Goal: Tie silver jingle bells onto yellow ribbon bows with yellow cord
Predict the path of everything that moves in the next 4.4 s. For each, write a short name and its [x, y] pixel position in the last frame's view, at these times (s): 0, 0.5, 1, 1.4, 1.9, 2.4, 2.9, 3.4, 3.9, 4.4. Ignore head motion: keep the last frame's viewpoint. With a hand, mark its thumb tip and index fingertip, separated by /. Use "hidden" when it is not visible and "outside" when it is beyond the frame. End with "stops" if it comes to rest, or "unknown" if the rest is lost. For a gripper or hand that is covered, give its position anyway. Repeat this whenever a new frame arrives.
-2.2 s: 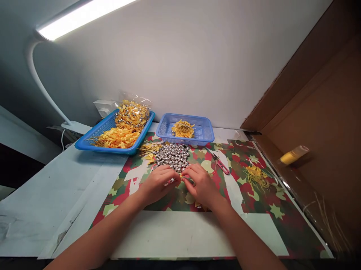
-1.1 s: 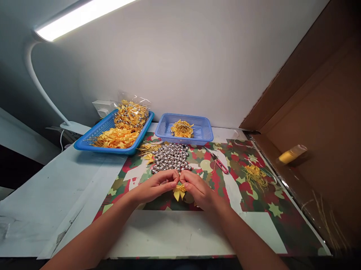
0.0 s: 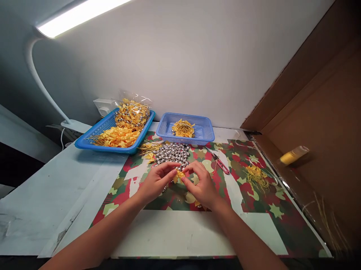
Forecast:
yellow ribbon bow: [180, 175] [179, 178] [178, 180] [177, 186] [177, 189] [169, 164] hidden hidden hidden hidden
yellow ribbon bow: hidden hidden hidden hidden hidden hidden hidden [163, 139] [185, 175] [183, 174]
left hand: [178, 171]/[182, 167] [179, 174]/[182, 173] [178, 175]/[182, 176] [178, 181]/[176, 185] [177, 182]/[172, 186] [166, 164]/[163, 169] [165, 145]/[162, 144] [160, 138]/[159, 142] [188, 178]/[181, 171] [185, 176]/[180, 172]
right hand: [183, 177]/[183, 175] [183, 180]/[183, 181] [182, 182]/[182, 181] [182, 182]/[183, 185] [182, 185]/[184, 189] [183, 178]/[181, 172] [183, 178]/[181, 169] [187, 173]/[185, 163] [185, 172]/[181, 167] [187, 173]/[184, 168]

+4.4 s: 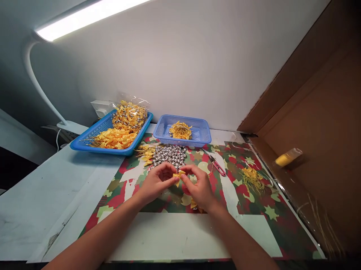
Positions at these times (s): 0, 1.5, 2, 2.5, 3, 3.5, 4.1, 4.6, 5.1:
yellow ribbon bow: [179, 176] [175, 183] [175, 188] [175, 189] [175, 192] [165, 163] hidden hidden hidden
left hand: [180, 178]/[176, 174] [172, 177]/[174, 181] [172, 181]/[173, 184] [172, 183]/[172, 186] [171, 184]/[168, 189] [162, 164]/[157, 164] [137, 151]/[140, 149] [123, 147]/[128, 143] [118, 138]/[113, 135]
right hand: [183, 174]/[180, 170] [181, 181]/[180, 184] [180, 184]/[179, 186] [179, 185]/[178, 188] [179, 186]/[181, 191] [183, 177]/[180, 170] [186, 174]/[184, 166] stops

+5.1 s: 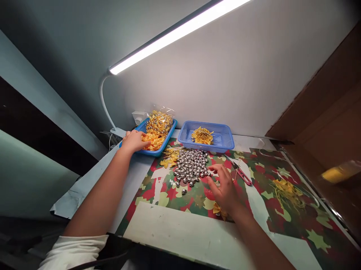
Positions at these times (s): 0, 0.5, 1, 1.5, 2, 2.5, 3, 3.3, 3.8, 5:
bunch of yellow ribbon bows: hidden [154, 138] [143, 127] [144, 132] [148, 141] [156, 165] [158, 169] [156, 176] stops
yellow cord piece: [236, 175] [236, 175] [236, 175] [236, 175] [236, 175] [236, 175] [236, 175] [236, 175] [236, 175] [225, 175]
left hand: [151, 141]/[147, 138] [157, 140]/[157, 139] [148, 127]/[147, 124] [149, 129]/[146, 127] [155, 142]/[153, 135] [158, 164]/[158, 164] [159, 164]/[160, 165] [162, 171]/[161, 168] [163, 177]/[165, 173] [164, 178]/[166, 168]
right hand: [211, 177]/[209, 171] [211, 177]/[209, 171] [211, 176]/[209, 171] [211, 176]/[209, 171] [211, 177]/[209, 172] [211, 177]/[208, 172] [210, 177]/[208, 172] [210, 177]/[207, 172] [212, 176]/[209, 172] [228, 167]/[228, 168]

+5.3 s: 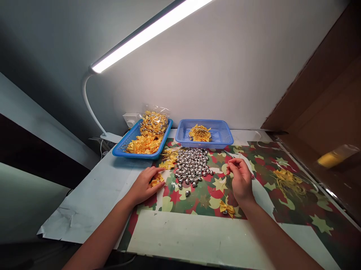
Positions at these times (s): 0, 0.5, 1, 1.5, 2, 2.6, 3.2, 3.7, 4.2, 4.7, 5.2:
small bunch of yellow ribbon bows: hidden hidden hidden hidden hidden hidden hidden hidden [145, 141] [138, 134] [150, 147]
yellow cord piece: [228, 171] [228, 171] [228, 171] [228, 171] [228, 171] [231, 168] stops
left hand: [164, 181]/[165, 171] [164, 181]/[164, 173] [164, 181]/[164, 172] [164, 180]/[164, 174] [163, 180]/[162, 166] [161, 185]/[159, 174] [157, 172]/[157, 170] [148, 167]/[149, 161] [149, 144]/[148, 139] [145, 130]/[142, 137] [154, 143]/[152, 150]

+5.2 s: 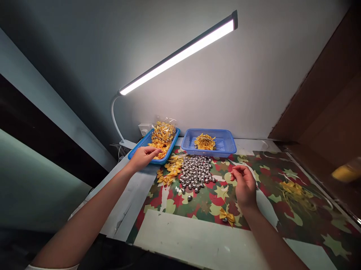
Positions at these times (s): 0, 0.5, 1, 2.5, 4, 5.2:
small bunch of yellow ribbon bows: [158, 153] [161, 183] hidden hidden hidden hidden
yellow cord piece: [232, 174] [232, 173] [247, 178] [230, 180] [220, 179] [220, 184]
left hand: [161, 150]/[159, 156] [163, 185]/[157, 187] [182, 197]/[182, 196] [181, 156]/[183, 157] [219, 183]/[216, 188] [219, 183]/[217, 185]
right hand: [234, 169]/[233, 170] [234, 169]/[234, 169] [251, 176]/[250, 177] [234, 182]/[226, 179] [226, 181]/[219, 175] [226, 182]/[226, 182]

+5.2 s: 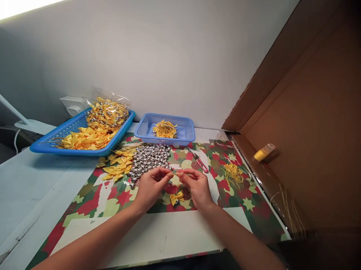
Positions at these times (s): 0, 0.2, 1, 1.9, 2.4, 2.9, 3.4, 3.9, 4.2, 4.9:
yellow cord piece: [175, 175] [177, 174] [177, 181] [177, 181] [178, 181] [180, 183] [179, 182] [179, 190] [180, 186] [179, 187]
yellow bow with silver bell: [177, 198] [177, 198] [177, 198] [177, 198] [177, 198] [177, 198] [177, 196] [177, 186] [177, 180] [177, 178]
left hand: [174, 173]/[172, 176] [174, 174]/[171, 177] [174, 179]/[174, 178] [174, 180]/[177, 179] [174, 182]/[177, 180] [176, 182]/[176, 183] [178, 196]/[173, 195] [179, 186]/[174, 190] [180, 183]/[174, 181] [178, 182]/[174, 176]
right hand: [180, 172]/[181, 172] [180, 173]/[182, 172] [179, 177]/[180, 179] [178, 178]/[176, 181] [178, 178]/[177, 181] [177, 180]/[178, 185] [179, 179]/[181, 184] [179, 186]/[180, 191] [182, 179]/[182, 185] [182, 180]/[181, 183]

